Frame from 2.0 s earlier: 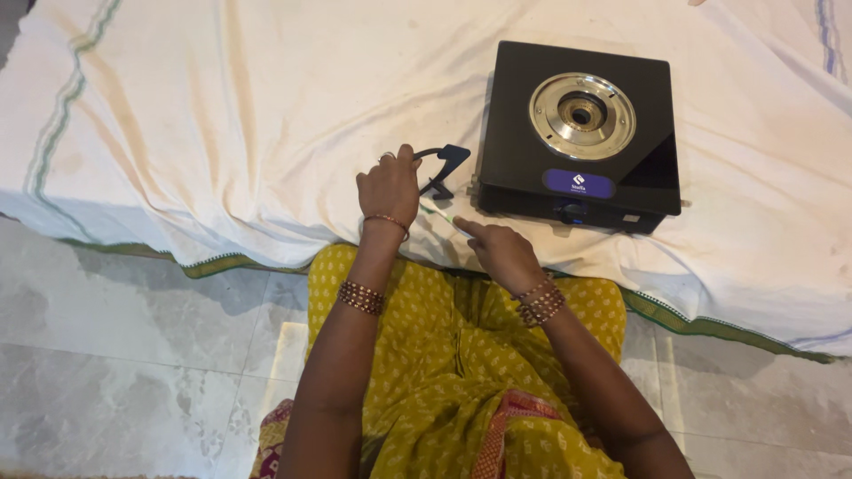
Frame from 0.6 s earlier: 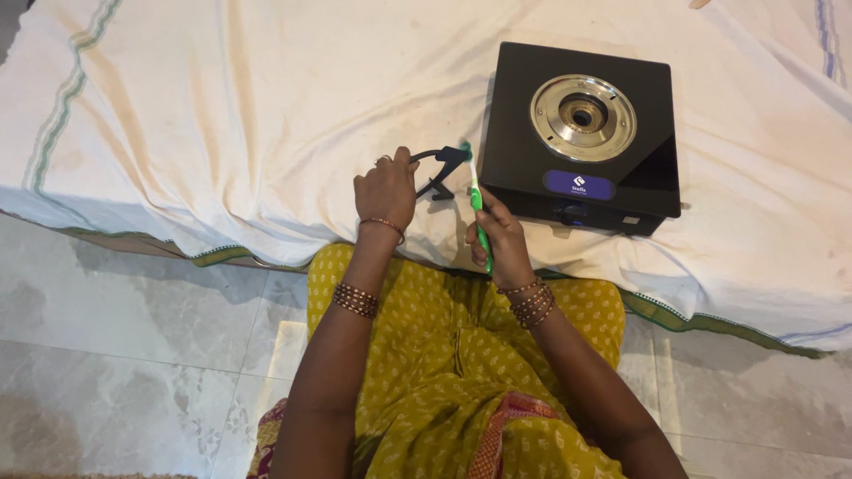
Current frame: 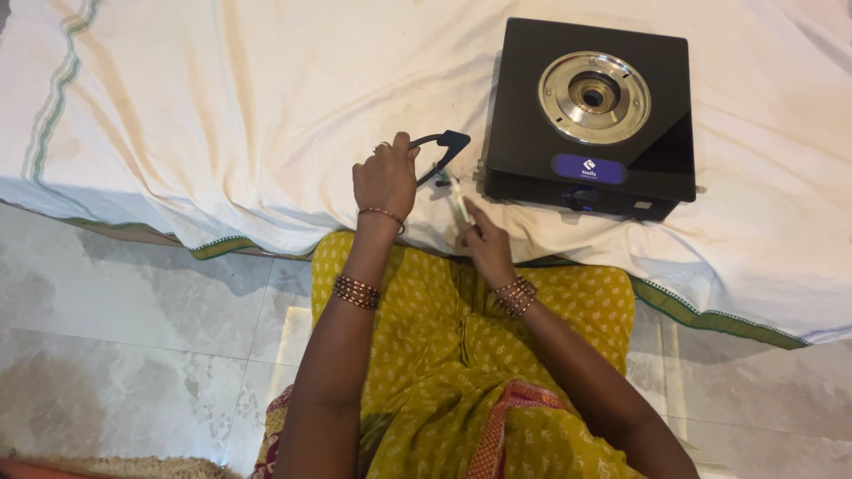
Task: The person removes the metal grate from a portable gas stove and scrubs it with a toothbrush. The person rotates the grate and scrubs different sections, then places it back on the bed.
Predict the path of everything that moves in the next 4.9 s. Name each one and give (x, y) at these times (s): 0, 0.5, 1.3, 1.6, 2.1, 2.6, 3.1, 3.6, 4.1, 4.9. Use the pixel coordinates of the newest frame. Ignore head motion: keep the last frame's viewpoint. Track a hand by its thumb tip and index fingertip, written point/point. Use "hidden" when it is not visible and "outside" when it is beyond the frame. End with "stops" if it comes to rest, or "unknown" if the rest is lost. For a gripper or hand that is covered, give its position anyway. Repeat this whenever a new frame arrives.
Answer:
black metal stove grate: (429, 160) (422, 160) (415, 142) (419, 141) (407, 127) (429, 127) (434, 127) (430, 123) (423, 115) (428, 116)
green and white toothbrush: (461, 212) (468, 212) (447, 152) (442, 151) (413, 154) (373, 139) (383, 123) (362, 181) (451, 146) (437, 142)
left hand: (415, 150)/(403, 147) (418, 140)/(404, 148) (379, 154)/(386, 134) (386, 135)/(393, 125) (410, 141)/(377, 96) (397, 117)/(408, 102) (405, 104)/(413, 93) (355, 152)/(357, 154) (454, 149)/(449, 124) (436, 148)/(436, 126)
right hand: (464, 229)/(466, 201) (475, 226)/(468, 194) (453, 177)/(451, 138) (453, 177)/(447, 138) (421, 174)/(421, 142) (460, 136)/(458, 85) (467, 134)/(466, 138) (457, 131)/(462, 127) (457, 129)/(458, 113) (463, 128)/(463, 110)

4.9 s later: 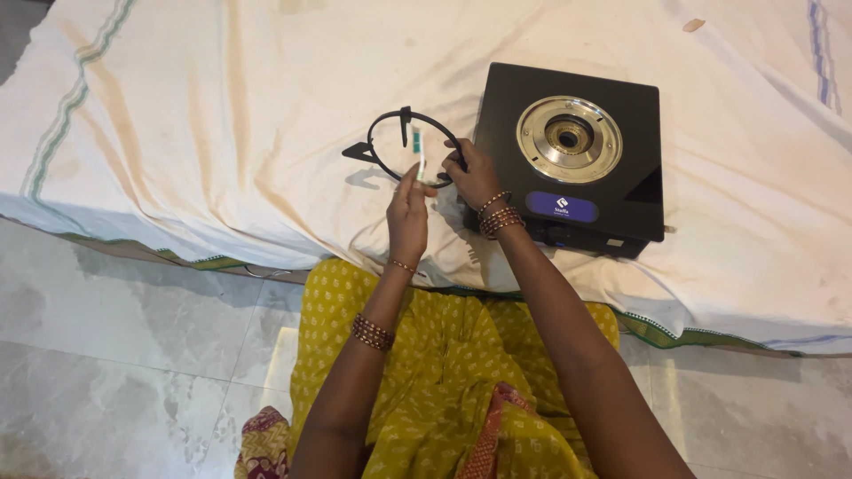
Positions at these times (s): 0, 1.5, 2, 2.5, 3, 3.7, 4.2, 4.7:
green and white toothbrush: (419, 174) (407, 174) (397, 166) (418, 203) (403, 172) (402, 181) (403, 162) (423, 187)
left hand: (418, 180)/(419, 159) (422, 166)/(426, 130) (411, 155)/(417, 121) (429, 194)/(437, 164) (416, 172)/(424, 131) (411, 182)/(424, 142) (413, 162)/(420, 119) (440, 181)/(454, 152)
right hand: (447, 162)/(447, 145) (446, 163)/(454, 138) (445, 165)/(457, 134) (440, 172)/(458, 137) (438, 181)/(457, 136) (437, 177)/(457, 134) (438, 178)/(458, 135) (446, 178)/(468, 111)

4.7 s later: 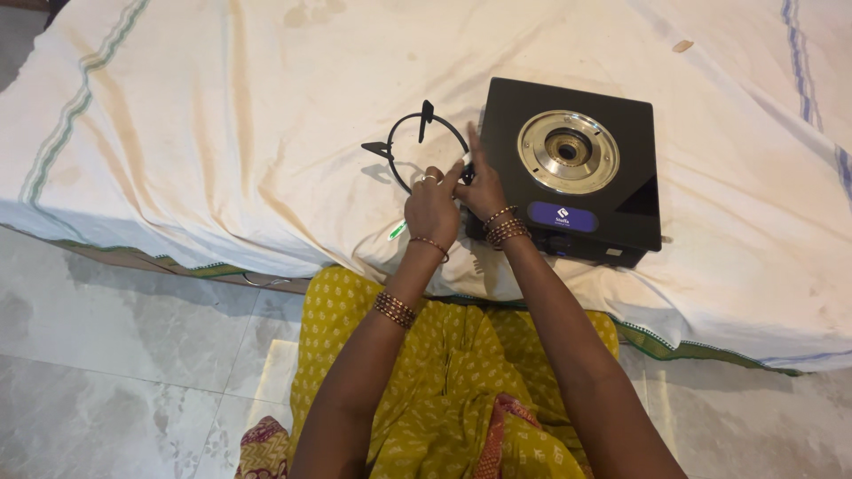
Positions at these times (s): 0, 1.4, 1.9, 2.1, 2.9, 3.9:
green and white toothbrush: (430, 196) (437, 202) (435, 205) (432, 204) (438, 200) (436, 177)
left hand: (446, 190)/(460, 162) outside/(568, 475) (489, 423)/(530, 411) (463, 456)/(497, 443) (421, 226)/(408, 202) (435, 185)/(440, 153)
right hand: (450, 188)/(473, 123) (449, 189)/(470, 130) (448, 190)/(470, 132) (447, 189)/(467, 132) (448, 188)/(467, 131) (442, 185)/(466, 145)

